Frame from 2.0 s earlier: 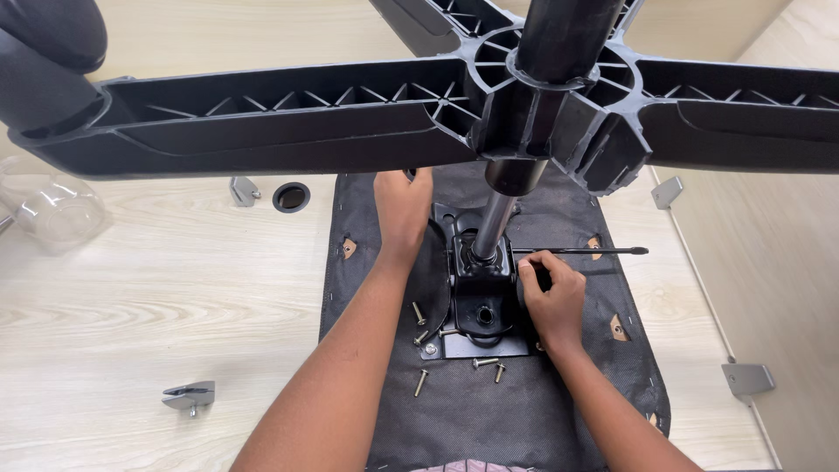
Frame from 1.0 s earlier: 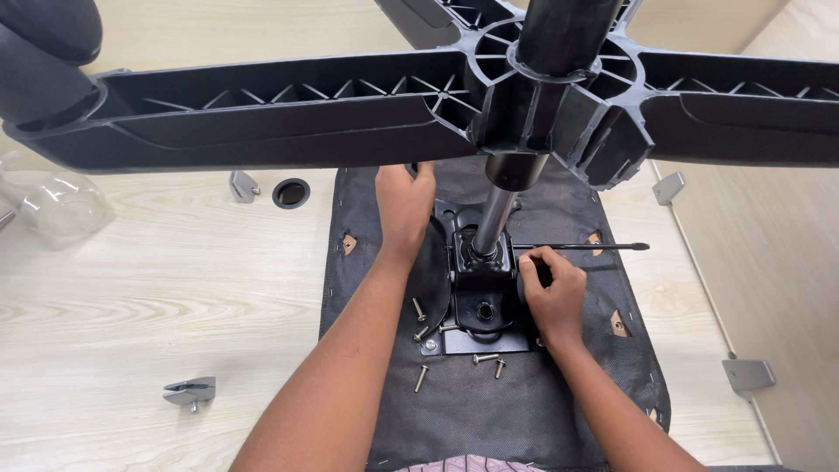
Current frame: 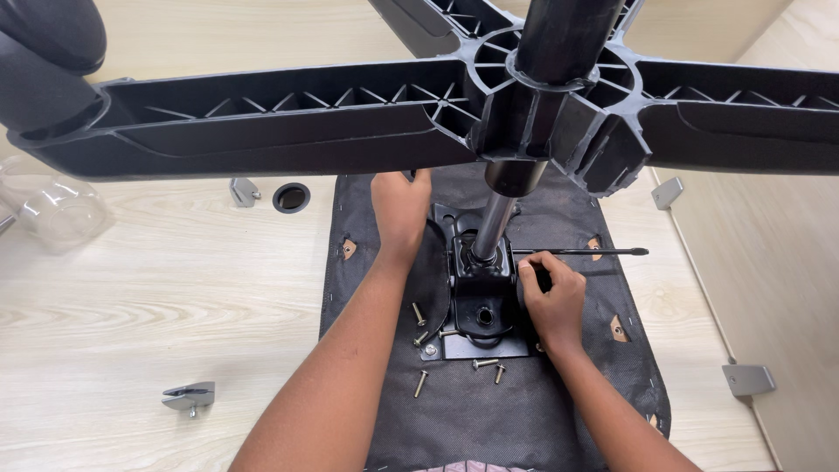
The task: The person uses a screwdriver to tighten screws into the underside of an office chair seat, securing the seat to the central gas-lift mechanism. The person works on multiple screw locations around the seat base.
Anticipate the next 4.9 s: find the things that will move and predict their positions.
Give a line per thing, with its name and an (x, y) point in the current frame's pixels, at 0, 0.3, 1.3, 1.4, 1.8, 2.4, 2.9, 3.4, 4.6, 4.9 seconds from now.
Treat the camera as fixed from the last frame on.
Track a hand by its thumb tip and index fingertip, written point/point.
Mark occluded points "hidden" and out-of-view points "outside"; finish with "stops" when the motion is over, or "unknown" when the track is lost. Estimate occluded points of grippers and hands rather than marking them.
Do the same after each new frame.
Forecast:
left hand: (424, 160)/(419, 171) (427, 154)/(425, 162) (423, 152)/(413, 154) (420, 156)/(414, 163) (423, 159)/(416, 168) (421, 161)/(420, 174) (428, 155)/(423, 168) (422, 154)/(423, 169) (440, 160)/(431, 161) (434, 163)/(428, 159)

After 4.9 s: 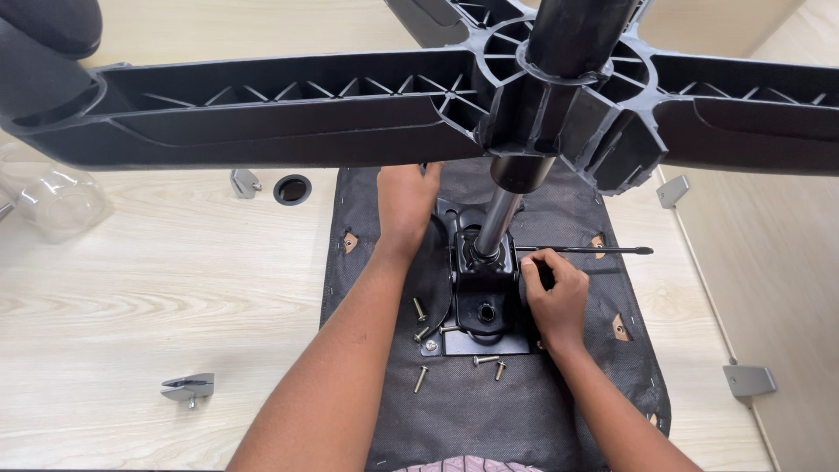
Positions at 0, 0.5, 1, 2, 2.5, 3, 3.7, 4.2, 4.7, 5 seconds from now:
black-handled screwdriver: (423, 168) (422, 169) hidden hidden hidden (394, 171) (402, 251) (395, 263) stops
left hand: (439, 157)/(433, 153) (440, 154)/(435, 148) (433, 153)/(435, 154) (430, 149)/(427, 153) (437, 152)/(435, 149) (408, 151)/(408, 170) (414, 251)/(395, 248) (405, 265)/(389, 259) stops
right hand: (527, 258)/(527, 260) (526, 258)/(526, 263) (526, 257)/(527, 261) (526, 257)/(527, 266) (527, 259)/(525, 269) (526, 257)/(526, 267) (527, 258)/(526, 266) (512, 285)/(525, 291) (473, 362)/(477, 348) (480, 376)/(481, 356)

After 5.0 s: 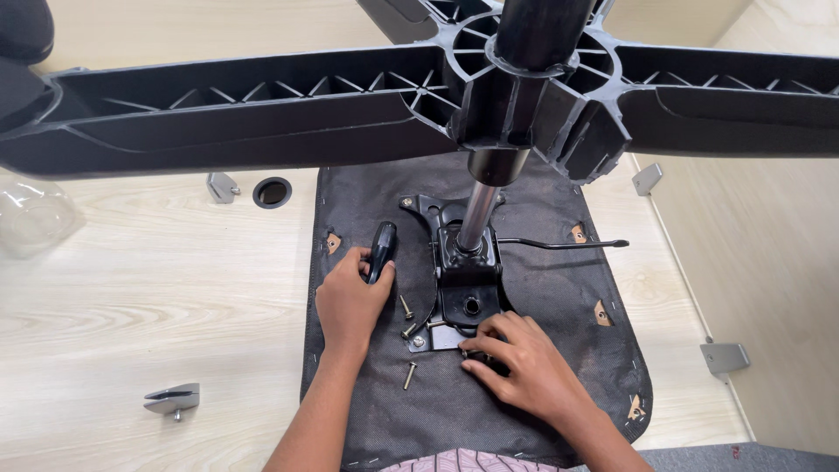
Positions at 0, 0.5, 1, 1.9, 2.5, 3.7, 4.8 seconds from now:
black-handled screwdriver: (378, 264) (382, 266) (390, 267) (398, 292) stops
silver screw: (469, 350) (476, 350) (482, 349) (511, 327) (596, 385) hidden (655, 415)
left hand: (389, 264)/(372, 260) (392, 268)/(376, 259) (395, 261)/(370, 255) (515, 340)/(504, 324) (595, 393)/(597, 381) (662, 420)/(664, 425) (647, 425)/(651, 416)
right hand: (467, 368)/(467, 349) (468, 363)/(468, 353) (478, 362)/(493, 347) (518, 319)/(519, 320) (582, 272)/(567, 279) (576, 256)/(564, 261) (577, 257)/(566, 259)

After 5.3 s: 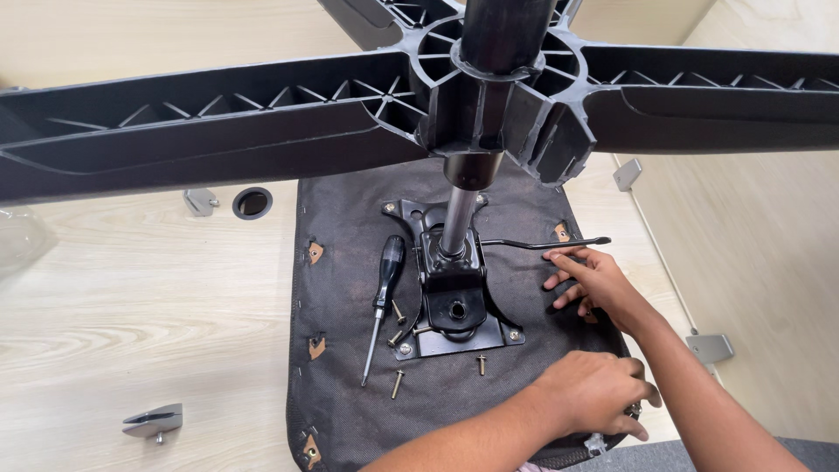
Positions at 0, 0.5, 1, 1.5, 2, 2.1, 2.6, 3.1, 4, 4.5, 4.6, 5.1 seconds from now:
black-handled screwdriver: (383, 298) (383, 298) (383, 298) (383, 298) (385, 277) (385, 277) (376, 264) (473, 316) (689, 330) (709, 339) (707, 339) (697, 336)
left hand: (641, 438)/(654, 407) (625, 426)/(655, 415) (620, 432)/(657, 406) (498, 349)/(486, 354) (388, 270)/(351, 256) (400, 275)/(367, 262) (380, 258)/(368, 256) (473, 327)/(461, 289) (636, 429)/(635, 391) (648, 435)/(651, 408) (650, 434)/(648, 408) (644, 423)/(656, 401)
right hand: (557, 256)/(548, 259) (556, 258)/(548, 260) (556, 259)/(547, 260) (556, 260)/(547, 263) (556, 258)/(546, 262) (554, 258)/(545, 261) (554, 261)/(545, 264) (552, 265)/(530, 260) (704, 268)/(690, 288) (716, 280)/(702, 297) (712, 279)/(700, 297) (701, 273)/(687, 294)

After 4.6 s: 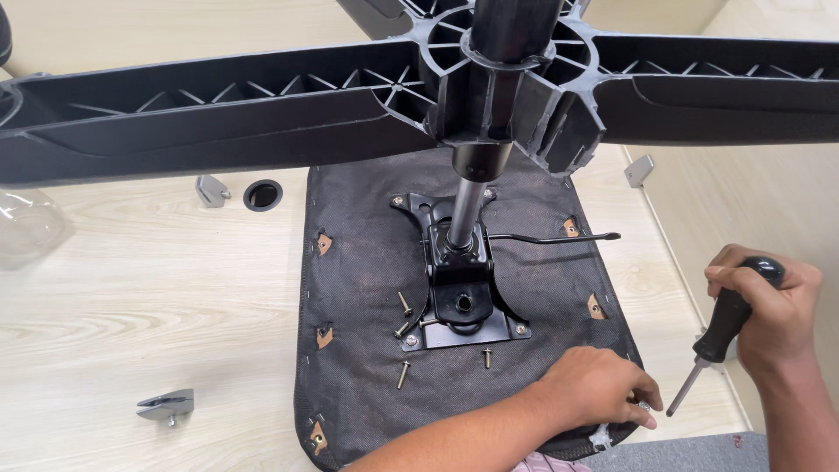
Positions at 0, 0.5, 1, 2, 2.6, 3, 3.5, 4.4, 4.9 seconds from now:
black-handled screwdriver: (717, 338) (707, 335) (698, 338) (685, 338) (690, 345) (681, 358) (687, 356) (691, 369) (708, 393)
left hand: (655, 431)/(654, 406) (650, 419)/(662, 399) (652, 425)/(641, 403) (656, 413)/(648, 407) (655, 413)/(654, 394) (647, 425)/(645, 402) (648, 427)/(652, 411) (645, 427)/(639, 407) (652, 437)/(646, 409)
right hand: (724, 276)/(711, 295) (713, 270)/(697, 292) (706, 278)/(695, 300) (729, 266)/(688, 276) (744, 275)/(698, 279) (693, 272)/(726, 276) (725, 285)/(712, 291) (716, 309)/(753, 309) (731, 347)/(776, 351)

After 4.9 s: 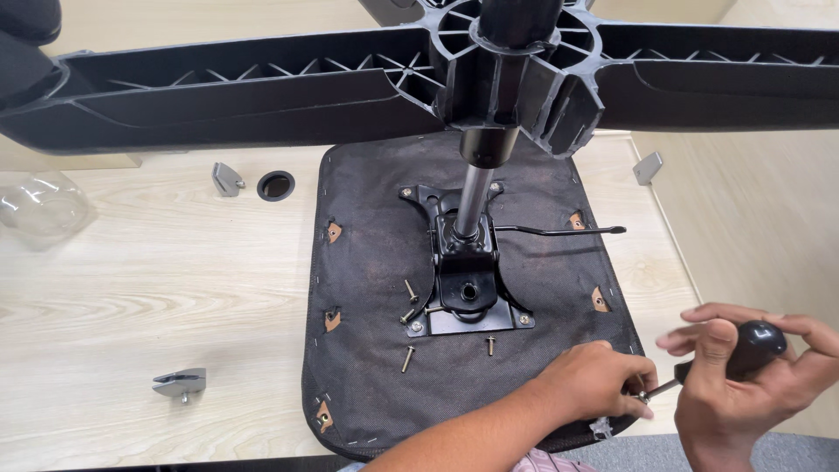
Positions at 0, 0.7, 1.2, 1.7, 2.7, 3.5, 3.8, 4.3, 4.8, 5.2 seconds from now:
black-handled screwdriver: (701, 367) (711, 376) (714, 378) (707, 368) (698, 365) (721, 374) (714, 379) (714, 381) (716, 393) (715, 385)
silver screw: (642, 396) (640, 397) (641, 396) (642, 400) (636, 397) (640, 398) (644, 417) (640, 422) stops
left hand: (650, 419)/(645, 392) (648, 414)/(645, 393) (647, 412)/(648, 394) (648, 416)/(646, 397) (640, 404)/(654, 393) (644, 416)/(648, 398) (634, 411)/(642, 372) (627, 417)/(643, 375) stops
right hand: (723, 319)/(766, 323) (733, 329)/(795, 339) (771, 340)/(769, 328) (756, 324)/(779, 323) (720, 309)/(774, 321) (802, 353)/(801, 334) (762, 337)/(800, 347) (777, 367)/(795, 348) (771, 349)/(779, 337) (758, 333)/(777, 330)

